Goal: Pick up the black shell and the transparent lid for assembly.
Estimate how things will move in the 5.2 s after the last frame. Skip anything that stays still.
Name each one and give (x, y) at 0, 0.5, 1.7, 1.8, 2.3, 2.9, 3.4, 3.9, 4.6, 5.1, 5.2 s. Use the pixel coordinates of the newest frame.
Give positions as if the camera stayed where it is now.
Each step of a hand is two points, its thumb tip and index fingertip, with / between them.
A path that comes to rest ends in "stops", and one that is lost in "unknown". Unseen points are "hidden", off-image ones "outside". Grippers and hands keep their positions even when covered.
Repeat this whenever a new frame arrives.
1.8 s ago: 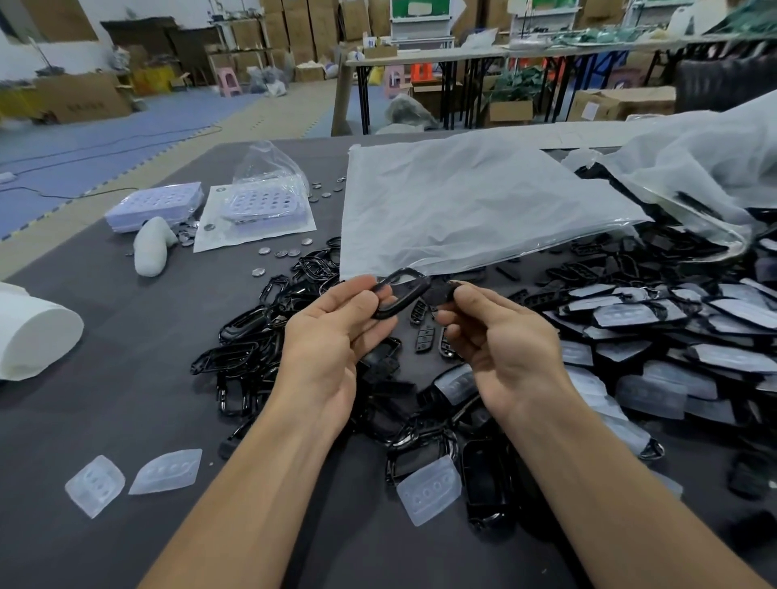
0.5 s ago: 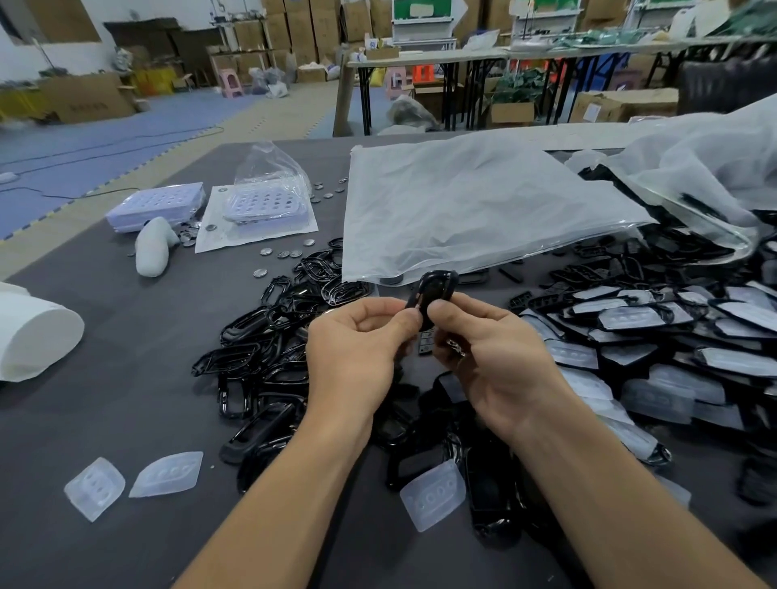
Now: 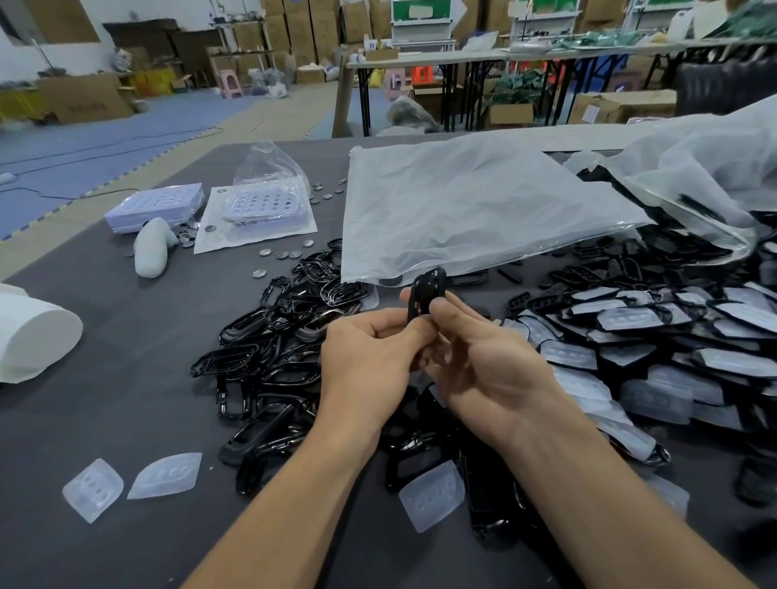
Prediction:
black key fob shell: (426, 294) (425, 300) (424, 317) (424, 317) (416, 308) (405, 313) (409, 309) (417, 325) (310, 294) (362, 300) (362, 299)
black button insert: (426, 294) (425, 300) (424, 317) (424, 317) (417, 308) (407, 313) (412, 309) (420, 326) (310, 294) (362, 300) (362, 299)
left hand: (440, 317)/(440, 317) (431, 325)/(423, 312) (424, 330)/(421, 301) (422, 335)/(421, 303) (403, 304)/(399, 285) (412, 319)/(409, 296) (401, 312)/(404, 293) (400, 323)/(429, 328) (313, 306)/(302, 296) (359, 311)/(355, 298) (359, 308)/(355, 295)
right hand: (427, 310)/(414, 292) (422, 313)/(419, 306) (438, 318)/(437, 297) (438, 317)/(437, 298) (431, 314)/(432, 303) (419, 319)/(425, 312) (434, 321)/(440, 318) (442, 316)/(439, 306) (411, 326)/(385, 326) (450, 362)/(437, 361) (443, 356)/(432, 359)

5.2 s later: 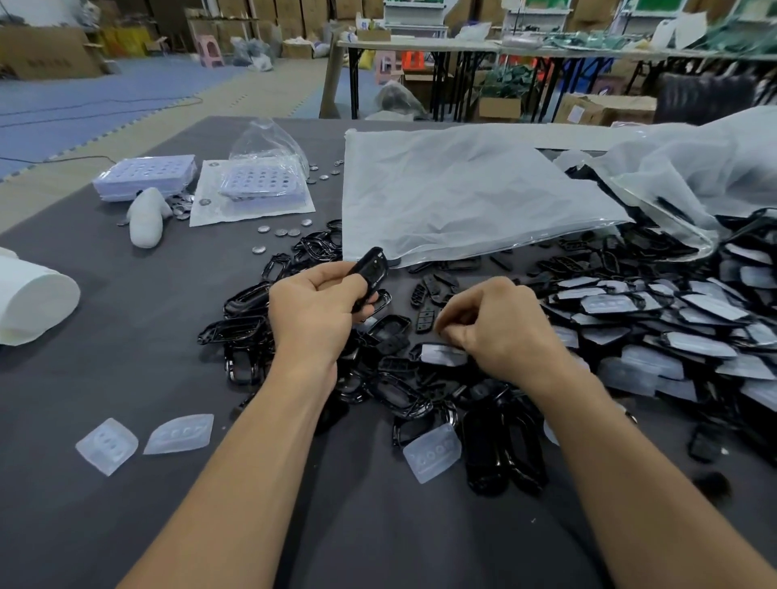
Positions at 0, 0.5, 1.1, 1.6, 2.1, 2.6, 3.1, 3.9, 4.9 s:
black key fob shell: (368, 276) (344, 257) (365, 310) (356, 304) (374, 301) (381, 301) (393, 294) (397, 299) (405, 299)
translucent silicone lid: (432, 453) (432, 453) (400, 394) (409, 307) (404, 310) (414, 311) (396, 305) (391, 298) (406, 293)
black button insert: (368, 276) (344, 257) (365, 310) (356, 304) (374, 301) (381, 301) hidden hidden hidden
left hand: (365, 284)/(362, 272) (341, 266)/(338, 255) (356, 320)/(357, 304) (347, 319)/(347, 296) (366, 313)/(369, 291) (374, 311)/(383, 294) (385, 314)/(388, 293) (400, 302)/(398, 294) (402, 316)/(408, 296)
right hand: (441, 333)/(431, 334) (442, 328)/(426, 329) (393, 400)/(402, 404) (393, 280)/(391, 292) (397, 308)/(403, 303) (410, 290)/(412, 296) (401, 304)/(392, 313) (394, 301)/(394, 314) (406, 295)/(414, 304)

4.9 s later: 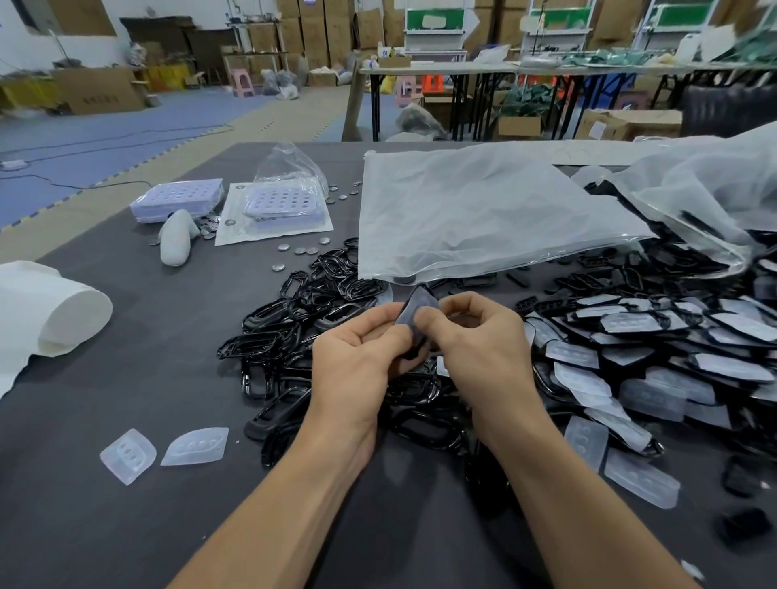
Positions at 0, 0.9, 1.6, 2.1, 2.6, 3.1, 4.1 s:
black key fob shell: (416, 316) (424, 319) (410, 323) (412, 324) (412, 329) (412, 334) (456, 349)
translucent silicone lid: (416, 310) (424, 314) (410, 320) (412, 325) (412, 329) (412, 334) (454, 349)
left hand: (414, 333)/(419, 312) (419, 332)/(414, 325) (409, 337)/(402, 309) (391, 319)/(392, 313) (407, 316)/(410, 318) (390, 313)/(403, 329) (413, 340)/(416, 329)
right hand: (417, 312)/(425, 321) (424, 326)/(416, 312) (415, 342)/(403, 317) (427, 326)/(418, 309) (414, 320)/(408, 321) (427, 327)/(403, 318) (460, 365)/(449, 316)

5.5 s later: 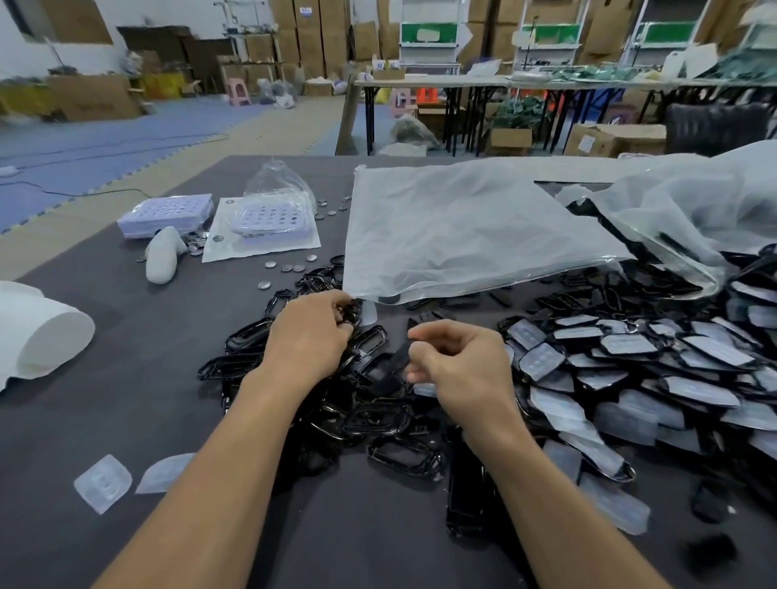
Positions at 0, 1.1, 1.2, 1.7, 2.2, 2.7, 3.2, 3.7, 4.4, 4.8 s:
black key fob shell: (350, 312) (397, 346) (397, 345) (406, 336) (407, 335) (408, 336) (380, 347) (196, 337) (319, 347) (368, 355)
translucent silicone lid: (165, 474) (165, 474) (165, 474) (165, 474) (165, 474) (165, 474) (165, 474) (165, 474) (358, 355) (390, 364)
black button insert: (398, 362) (405, 344) (403, 344) (407, 335) (409, 334) (409, 335) (381, 346) (196, 334) (319, 347) (368, 355)
left hand: (341, 324)/(352, 297) (397, 329)/(405, 311) (394, 330)/(407, 319) (393, 346)/(397, 317) (395, 338)/(398, 302) (400, 315)/(415, 338) (373, 357)/(387, 335) (188, 347)/(185, 328) (315, 352)/(315, 334) (368, 362)/(373, 342)
right hand: (414, 348)/(406, 339) (419, 333)/(400, 334) (405, 345)/(395, 336) (415, 345)/(417, 325) (419, 339)/(421, 323) (417, 341)/(415, 326) (450, 345)/(430, 340) (202, 456)/(201, 455) (364, 348)/(362, 345) (392, 358)/(392, 349)

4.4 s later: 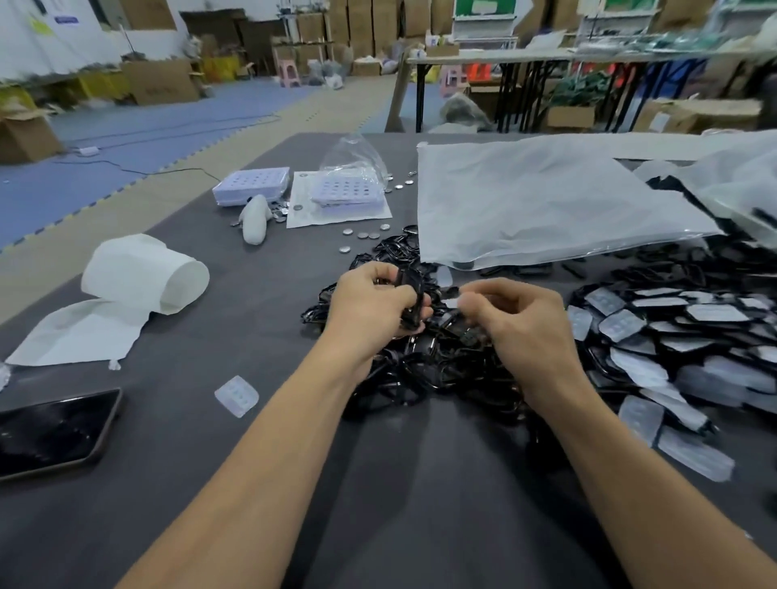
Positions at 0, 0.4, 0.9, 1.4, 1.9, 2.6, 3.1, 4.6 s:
black key fob shell: (410, 298) (452, 309) (457, 309) (463, 313) (462, 311) (458, 309) (474, 302) (478, 300)
translucent silicone lid: (453, 302) (478, 315) (496, 300) (503, 288) (490, 293) (513, 294) (479, 299) (476, 294)
black button insert: (410, 298) (452, 309) (458, 308) (464, 312) (463, 310) (458, 309) hidden hidden
left hand: (406, 302)/(408, 285) (452, 316)/(457, 297) (458, 315)/(459, 293) (463, 316)/(485, 296) (467, 313)/(490, 303) (457, 310)/(479, 299) (489, 308)/(497, 292) (472, 304)/(491, 281)
right hand: (459, 296)/(456, 294) (480, 310)/(482, 300) (503, 285)/(507, 295) (517, 291)/(520, 291) (507, 292)/(510, 297) (512, 292)/(517, 292) (474, 296)/(482, 298) (481, 292)/(489, 312)

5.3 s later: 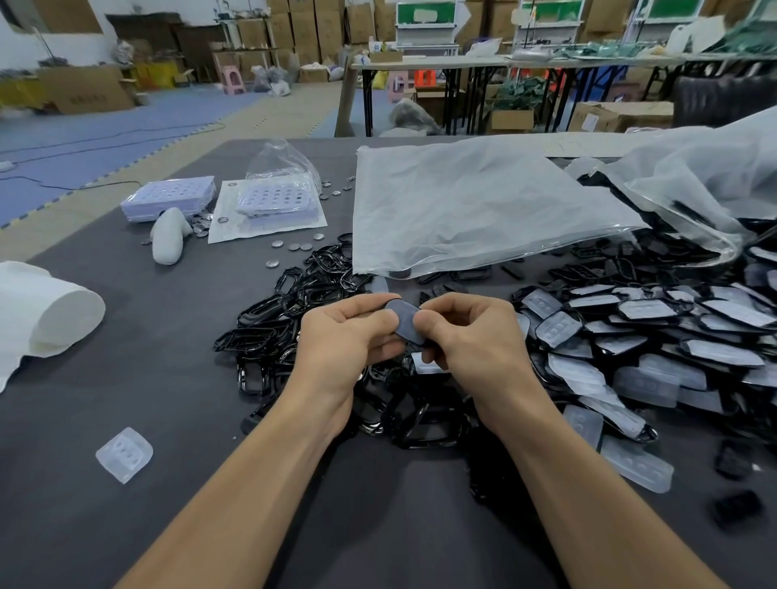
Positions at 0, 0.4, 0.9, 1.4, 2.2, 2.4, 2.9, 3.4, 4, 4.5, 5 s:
left hand: (394, 318)/(400, 304) (390, 315)/(395, 304) (388, 330)/(401, 308) (399, 332)/(406, 321) (412, 323)/(418, 318) (417, 327)/(421, 328) (397, 325)/(403, 316) (402, 346)/(416, 326) (402, 328)/(412, 327) (402, 331)/(410, 323) (403, 316)/(412, 318)
right hand: (414, 318)/(410, 320) (411, 320)/(407, 315) (417, 317)/(410, 315) (412, 321)/(406, 311) (428, 322)/(407, 314) (414, 323)/(405, 326) (411, 346)/(396, 322) (420, 336)/(404, 322) (419, 330)/(409, 321) (415, 322)/(411, 327) (417, 319)/(408, 321)

